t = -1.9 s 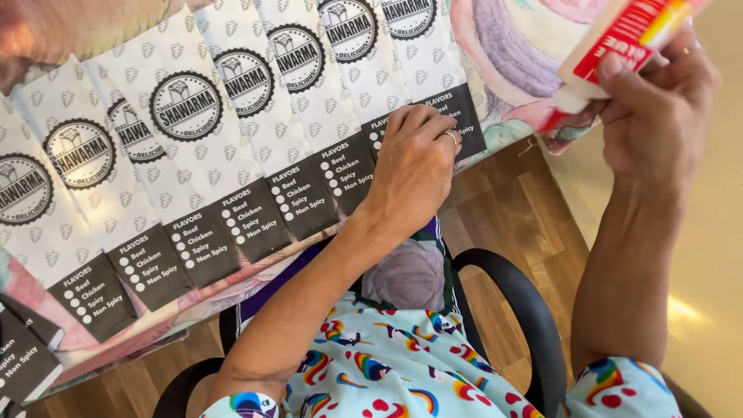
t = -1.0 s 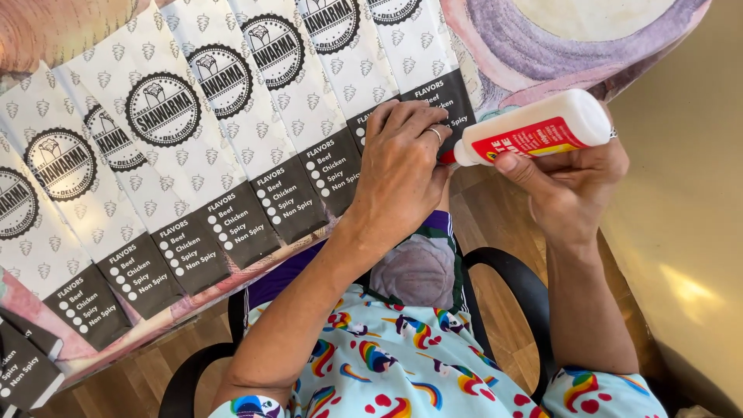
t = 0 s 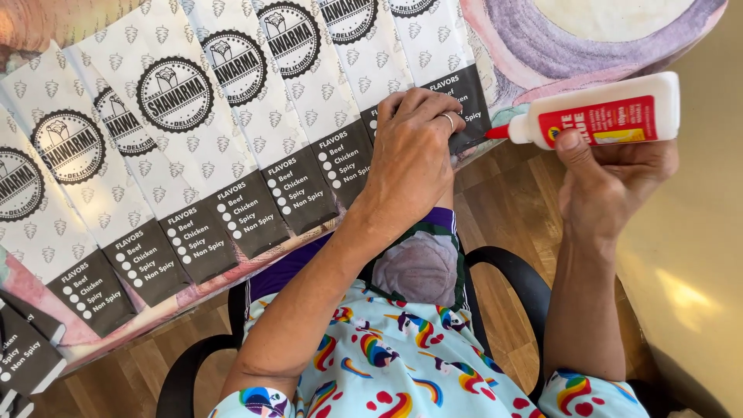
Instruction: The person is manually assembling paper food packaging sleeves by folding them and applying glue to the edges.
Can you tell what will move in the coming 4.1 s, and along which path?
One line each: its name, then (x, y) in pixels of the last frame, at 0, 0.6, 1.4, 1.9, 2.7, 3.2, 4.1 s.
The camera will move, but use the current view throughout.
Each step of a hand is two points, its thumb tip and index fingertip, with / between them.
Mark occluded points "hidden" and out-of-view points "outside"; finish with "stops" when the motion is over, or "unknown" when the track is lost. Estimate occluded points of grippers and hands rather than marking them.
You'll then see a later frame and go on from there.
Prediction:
white glue bottle with red tip: (592, 117) (611, 122) (509, 142) (487, 149) (502, 150) (415, 181) (447, 172)
left hand: (452, 125)/(466, 131) (423, 136)/(435, 127) (421, 184)/(411, 153) (396, 155)/(413, 154) (363, 172)/(365, 167) (353, 213)/(359, 176) (336, 191)/(361, 176)
right hand: (555, 133)/(601, 108) (579, 137)/(627, 114) (481, 158)/(504, 134) (464, 168)/(491, 139) (480, 171)/(528, 140) (395, 203)/(418, 175) (422, 191)/(446, 162)

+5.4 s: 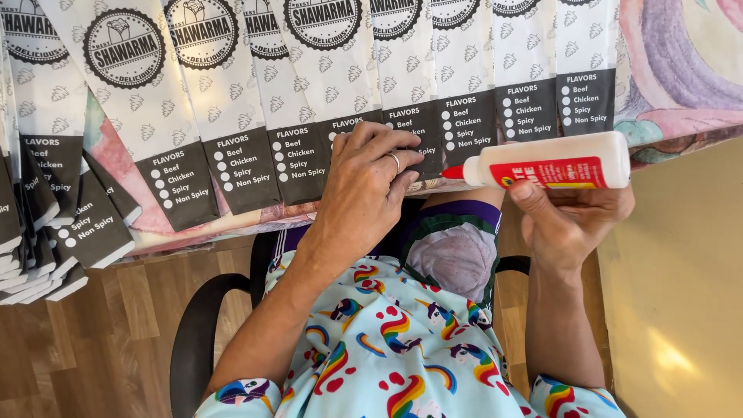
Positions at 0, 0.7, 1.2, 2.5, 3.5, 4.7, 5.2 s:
white glue bottle with red tip: (546, 166) (554, 158) (454, 166) (492, 159) (430, 160) (335, 168) (339, 164)
left hand: (414, 175)/(422, 159) (389, 172)/(422, 156) (365, 202)/(362, 171) (318, 183)/(345, 164) (302, 199)/(298, 180) (236, 199)/(236, 189) (246, 212)/(238, 185)
right hand: (516, 182)/(558, 151) (530, 175)/(586, 143) (427, 185)/(450, 176) (468, 179)/(516, 142) (412, 189)/(468, 156) (315, 193)/(342, 169) (319, 191)/(342, 165)

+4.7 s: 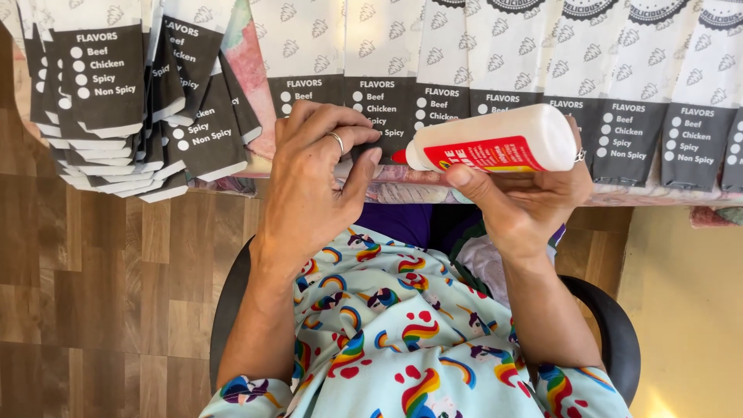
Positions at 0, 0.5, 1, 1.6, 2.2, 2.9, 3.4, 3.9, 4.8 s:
white glue bottle with red tip: (488, 144) (487, 140) (485, 143) (437, 140) (483, 139) (370, 130) (370, 129) (400, 134) outside
left hand: (377, 149)/(379, 139) (373, 166)/(379, 135) (372, 168)/(380, 134) (335, 154)/(379, 137) (301, 140)/(305, 130) (288, 170)/(301, 128) (283, 160)/(299, 127) (257, 154)/(302, 127) (560, 135)/(579, 124)
right hand: (456, 165)/(493, 147) (458, 164)/(493, 143) (457, 165)/(491, 145) (413, 164)/(451, 138) (456, 165)/(525, 130) (353, 158)/(388, 127) (348, 157)/(384, 136) (373, 159)/(403, 143) outside

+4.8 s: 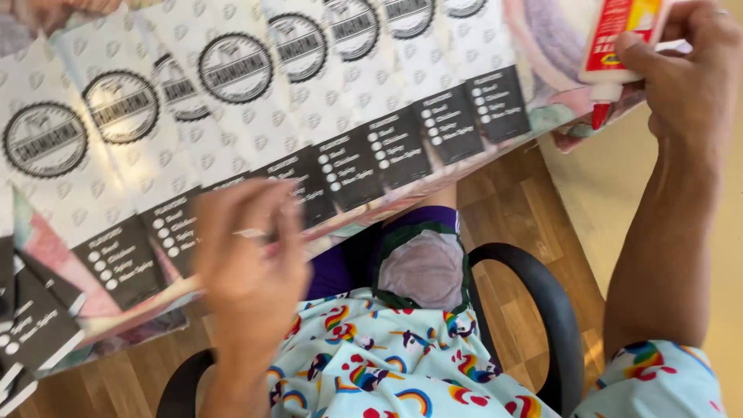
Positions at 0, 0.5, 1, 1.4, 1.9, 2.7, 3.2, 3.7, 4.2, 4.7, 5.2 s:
shawarma paper sleeve: (477, 29) (477, 29) (462, 15) (464, 22) (468, 25) (476, 23) (481, 21) (487, 13) (495, 18) stops
shawarma paper sleeve: (423, 49) (423, 49) (423, 49) (423, 49) (423, 49) (423, 49) (423, 49) (423, 49) (408, 37) stops
left hand: (282, 200)/(286, 187) (506, 129)/(503, 118) (481, 132)/(481, 138) (474, 135)/(478, 141) (455, 141)/(468, 135) (483, 139)/(482, 123) (478, 142)/(488, 125) (445, 164)/(461, 150) (436, 164)/(441, 153) (441, 170)/(436, 163) (436, 152)/(422, 163)
right hand: (624, 40)/(650, 27) (524, 135)/(525, 116) (524, 122)/(520, 120) (513, 118)/(528, 129) (511, 109)/(531, 111) (503, 112)/(536, 101) (520, 106)/(535, 102) (523, 112)/(516, 99) (470, 161)/(473, 141) (466, 151)/(467, 150) (463, 137)/(480, 140)

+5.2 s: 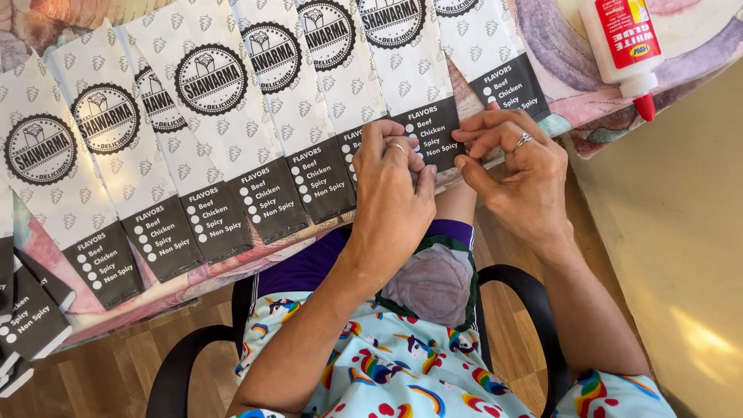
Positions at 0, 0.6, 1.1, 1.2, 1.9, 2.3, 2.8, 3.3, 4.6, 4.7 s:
shawarma paper sleeve: (404, 52) (402, 57) (404, 58) (405, 59) (400, 58) (400, 77) stops
shawarma paper sleeve: (341, 73) (341, 73) (341, 73) (341, 73) (341, 73) (351, 74) (356, 74) (354, 79) (344, 89) (344, 88)
left hand: (431, 164)/(416, 175) (440, 169)/(420, 159) (426, 172)/(422, 157) (434, 172)/(425, 157) (387, 203)/(383, 178) (386, 199)/(383, 182) (391, 189)/(383, 198) (389, 185)/(369, 188) (360, 216)/(365, 206) (339, 221)/(337, 210)
right hand: (455, 151)/(471, 154) (453, 145)/(466, 141) (449, 145)/(467, 134) (450, 144)/(464, 137) (464, 142)/(452, 121) (402, 192)/(400, 177) (409, 176)/(414, 182) (394, 170)/(410, 161) (410, 174)/(379, 162) (399, 178)/(377, 153)

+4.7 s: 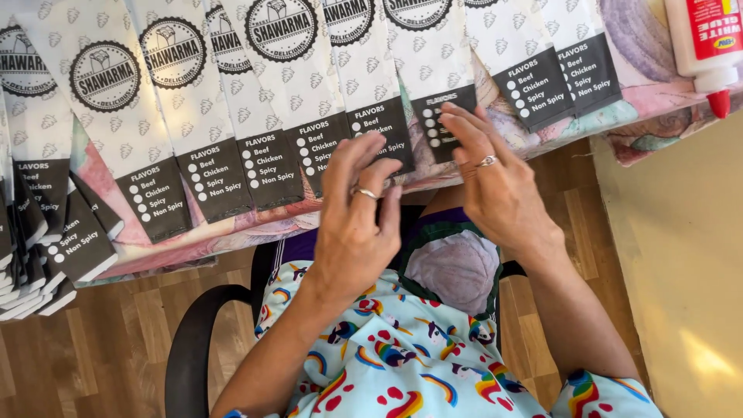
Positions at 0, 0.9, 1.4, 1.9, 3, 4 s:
shawarma paper sleeve: (428, 42) (471, 35) stops
shawarma paper sleeve: (360, 58) (381, 50) (382, 56) (382, 62) (382, 56) (489, 29)
shawarma paper sleeve: (293, 67) (293, 67) (293, 67) (293, 67) (293, 67) (341, 60)
left hand: (397, 181)/(400, 167) (403, 182)/(403, 174) (407, 171)/(400, 174) (400, 166)/(382, 166) (377, 177)/(390, 153) (370, 186)/(368, 167)
right hand: (464, 143)/(446, 115) (434, 167)/(433, 174) (432, 158)/(434, 159) (420, 152)/(440, 143) (446, 139)/(438, 137) (403, 182)/(400, 171)

